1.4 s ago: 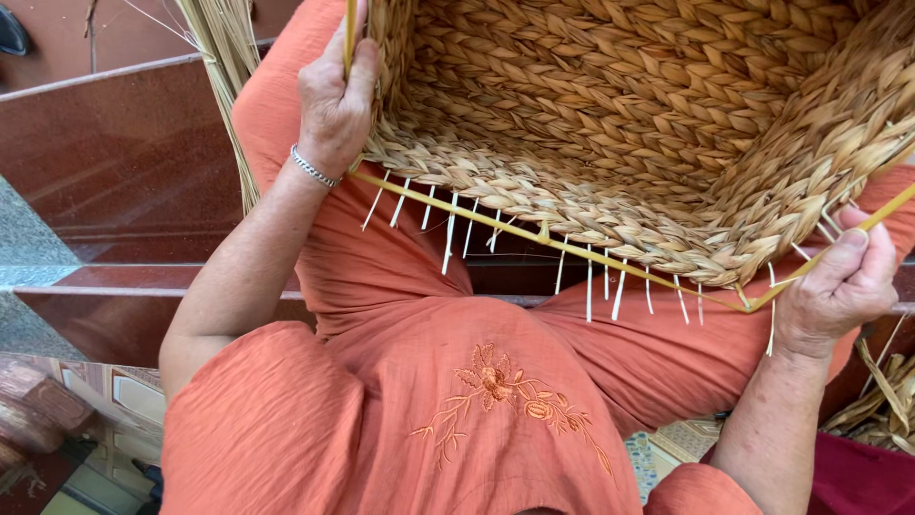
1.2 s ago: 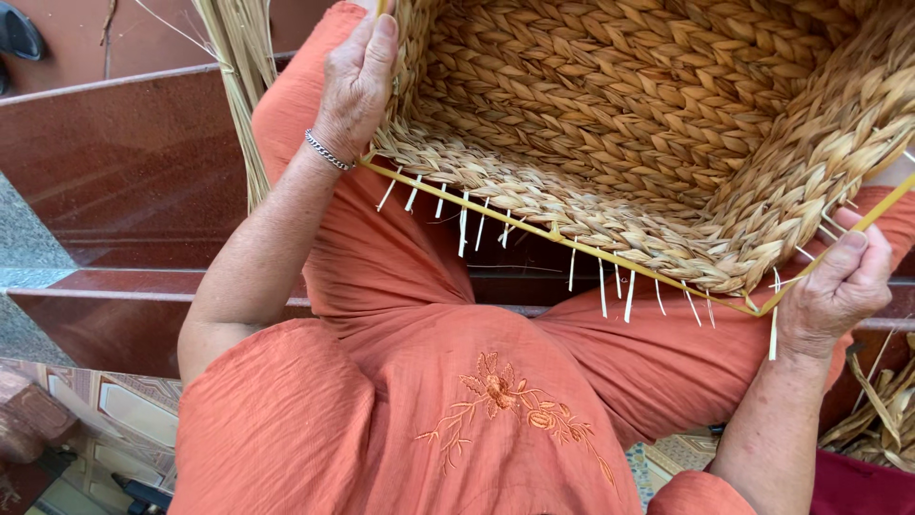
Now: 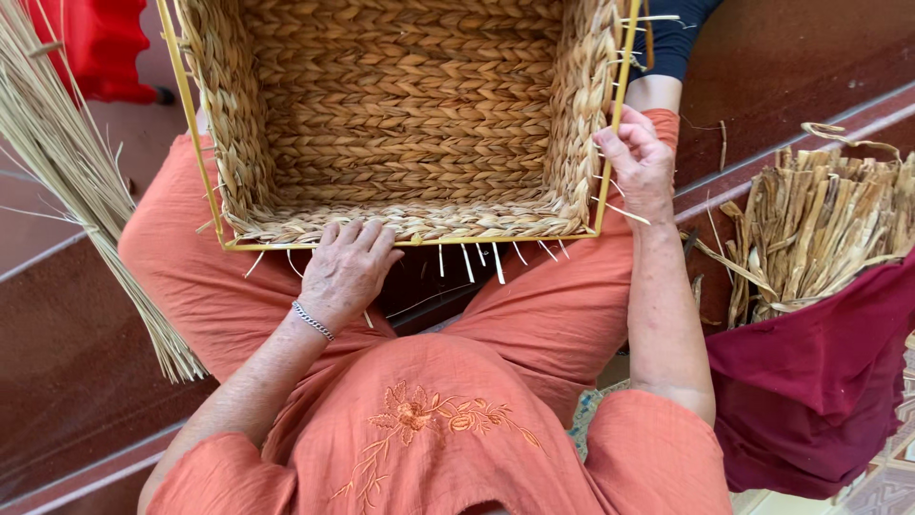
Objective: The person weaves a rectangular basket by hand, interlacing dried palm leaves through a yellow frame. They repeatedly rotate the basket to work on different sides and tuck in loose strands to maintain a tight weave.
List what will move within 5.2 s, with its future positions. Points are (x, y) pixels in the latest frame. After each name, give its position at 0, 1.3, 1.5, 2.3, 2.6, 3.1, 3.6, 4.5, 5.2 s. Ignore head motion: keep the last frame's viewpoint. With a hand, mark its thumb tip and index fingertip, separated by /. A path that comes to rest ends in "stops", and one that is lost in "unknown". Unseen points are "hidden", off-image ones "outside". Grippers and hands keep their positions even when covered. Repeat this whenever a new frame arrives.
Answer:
woven rectangular basket with yellow frame: (407, 107) (399, 115) (398, 120) (401, 100) (398, 96) (424, 82) (509, 300) (271, 155) (490, 124)
left hand: (400, 258)/(391, 234) (568, 102)/(566, 100) (577, 89)/(570, 88) (587, 112)/(574, 109) (635, 100)/(617, 81) (635, 66)/(642, 55) (448, 206)/(466, 206) outside outside
right hand: (607, 134)/(598, 135) (622, 347)/(651, 332) (630, 347)/(655, 333) (626, 336)/(657, 315) (621, 335)/(649, 314) (653, 310)/(662, 305) (827, 223)/(773, 153) (570, 111)/(541, 75) (765, 177)/(796, 145)

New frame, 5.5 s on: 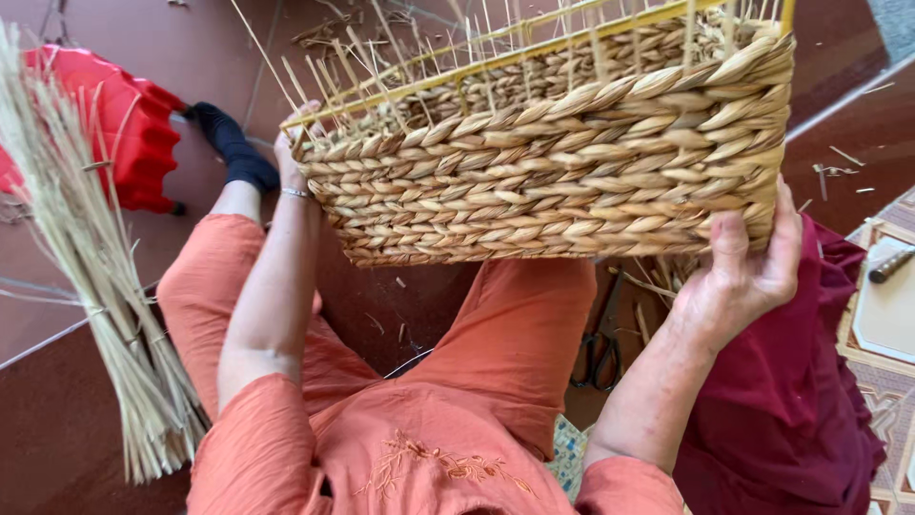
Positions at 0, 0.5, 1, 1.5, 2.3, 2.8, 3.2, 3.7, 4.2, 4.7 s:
woven rectangular basket with yellow frame: (550, 150) (551, 140) (566, 214) (547, 213) (486, 245) (404, 251) (405, 253) (394, 250) (418, 255) (426, 251)
left hand: (299, 95)/(317, 82) (268, 107)/(237, 82) (473, 240)/(445, 131) (427, 241)/(404, 146) (349, 295)/(321, 212) (278, 297)/(251, 247) (274, 329)/(250, 272) (263, 330)/(221, 273) (298, 332)/(254, 271) (308, 319)/(268, 264)
right hand: (727, 215)/(769, 190) (624, 252)/(725, 221) (512, 340)/(538, 324) (613, 284)/(630, 242) (573, 331)/(591, 278) (621, 318)/(586, 294) (672, 292)/(711, 281) (685, 275)/(687, 278) (696, 273)/(708, 278) (690, 269)/(699, 270)

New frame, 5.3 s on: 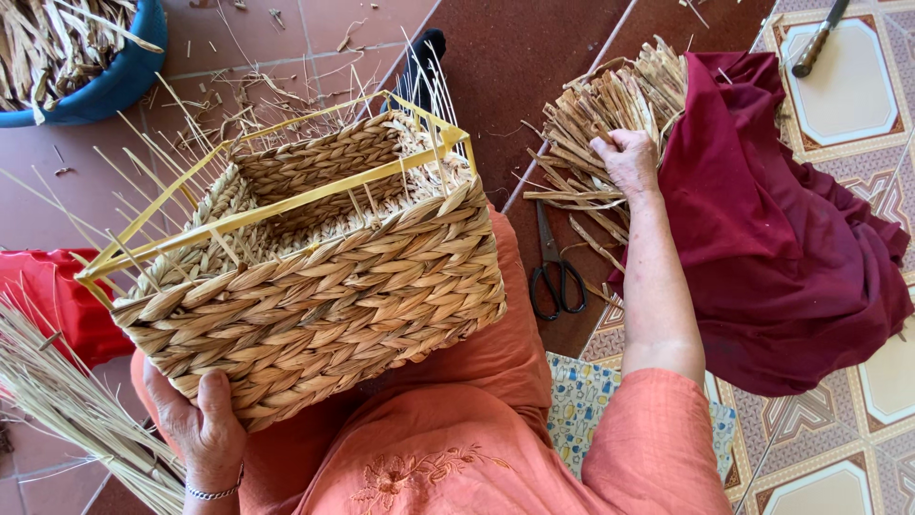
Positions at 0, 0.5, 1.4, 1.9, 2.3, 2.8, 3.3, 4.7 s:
woven rectangular basket with yellow frame: (312, 265) (315, 260) (339, 238) (340, 241) (329, 238) (322, 240) (330, 228) (323, 241)
dried palm leaf strand: (608, 137) (589, 65) (257, 186) (286, 193) (273, 191) (266, 196) (242, 281) (130, 263)
left hand: (210, 371)/(165, 338) (212, 368)/(163, 333) (221, 215)/(219, 187) (247, 206)/(234, 213) (160, 274)/(157, 286) (88, 359)/(107, 362) (202, 316)/(169, 262) (142, 255)/(127, 244)
right hand: (590, 136)/(594, 140) (574, 60)/(556, 64) (310, 175)/(309, 168) (335, 187)/(316, 157) (290, 192)/(304, 179) (297, 177)/(302, 166) (289, 344)/(275, 338) (294, 210)/(271, 191)

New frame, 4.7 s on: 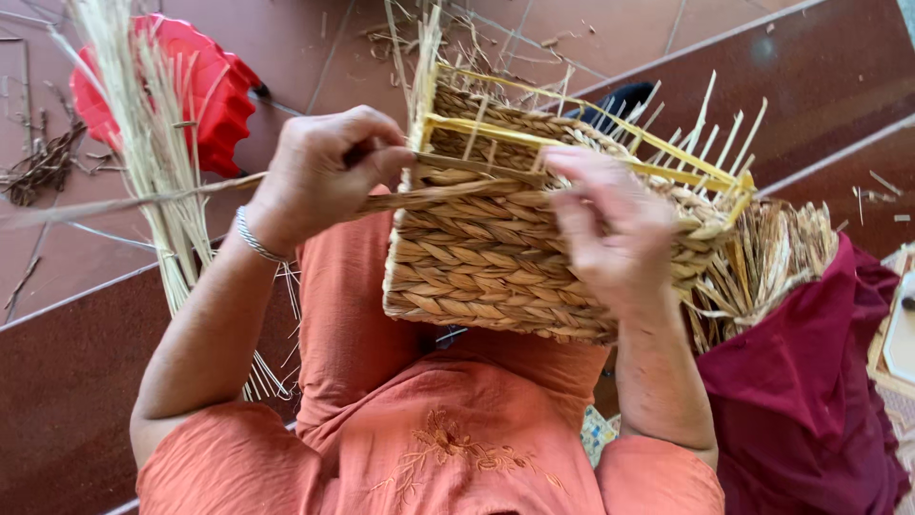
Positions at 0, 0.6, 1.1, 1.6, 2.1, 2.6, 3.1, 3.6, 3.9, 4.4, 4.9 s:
woven rectangular basket with yellow frame: (536, 229) (492, 242) (524, 238) (558, 220) (540, 215) (536, 216) (531, 216) (534, 214) (525, 212) (532, 220) (487, 239)
dried palm leaf strand: (415, 159) (404, 189) (434, 184) (404, 154) (355, 145) hidden hidden hidden hidden hidden hidden
dried palm leaf strand: hidden (678, 283) (791, 269) (453, 237) (375, 183) (306, 136) (393, 145) (342, 140) (421, 98) (462, 177) (376, 191)
left hand: (412, 154)/(404, 137) (334, 176)/(332, 181) (368, 172)/(365, 166) (429, 228)/(447, 214) unknown
right hand: (566, 199)/(565, 175) (690, 291)/(691, 277) (745, 280)/(752, 280) (501, 262)/(506, 251) (498, 155)/(509, 146) (507, 172)/(519, 173) (491, 155)/(475, 137) (501, 151)/(498, 136) (486, 138)/(481, 119) (695, 208)/(701, 189) (725, 291)/(726, 280)

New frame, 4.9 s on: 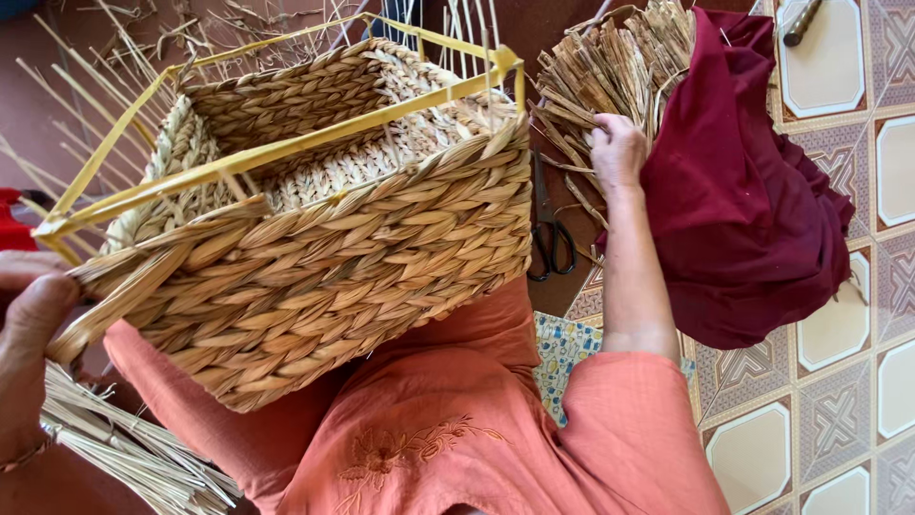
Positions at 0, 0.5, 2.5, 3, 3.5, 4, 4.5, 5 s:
woven rectangular basket with yellow frame: (322, 215) (320, 213) (262, 191) (220, 206) (259, 202) (193, 225) (216, 207) (230, 193)
dried palm leaf strand: (164, 240) (166, 236) (70, 199) hidden hidden hidden hidden hidden
dried palm leaf strand: hidden (598, 100) hidden outside outside outside outside outside
right hand: (599, 117)/(594, 105) (579, 106)/(582, 97) (163, 146)/(136, 97) (169, 196)/(157, 193) (146, 141)/(129, 111) (121, 201)/(47, 182) (78, 165)/(46, 131) (71, 243)/(74, 153)

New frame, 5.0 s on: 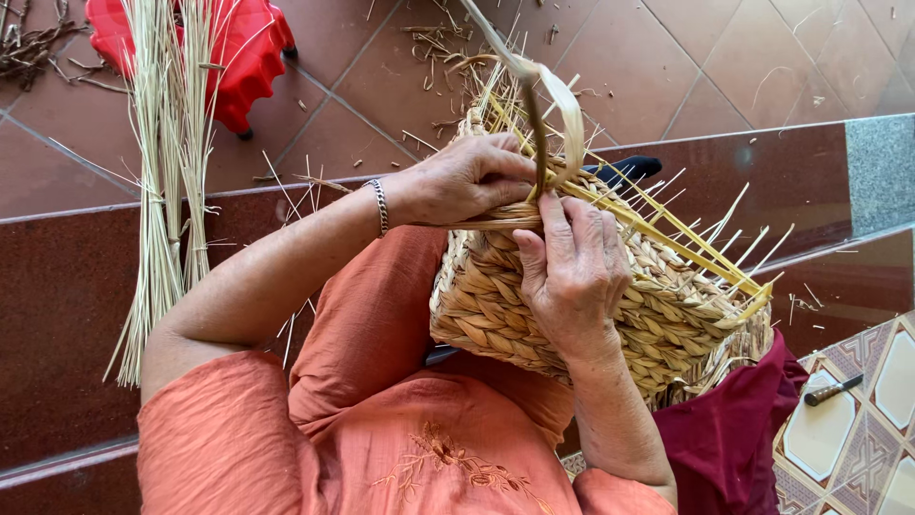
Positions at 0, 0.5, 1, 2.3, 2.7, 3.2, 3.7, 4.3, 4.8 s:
dried palm leaf strand: (550, 93) (554, 95) (500, 77) (550, 195) (556, 205) (434, 165) (364, 149) (415, 182) (487, 183)
left hand: (525, 195)/(540, 184) (526, 193)/(535, 188) (502, 195)/(510, 187) (444, 174)/(450, 156) (465, 170)/(471, 159) (340, 119)/(369, 139) (202, 93)/(267, 105) (485, 245)/(480, 203) (498, 171)/(501, 159)
right hand: (512, 229)/(548, 192) (526, 225)/(551, 201) (573, 176)/(611, 117) (619, 267)/(644, 245) (569, 290)/(600, 252) (557, 281)/(586, 241) (631, 276)/(642, 271) (537, 212)/(533, 195) (524, 190)/(547, 190)

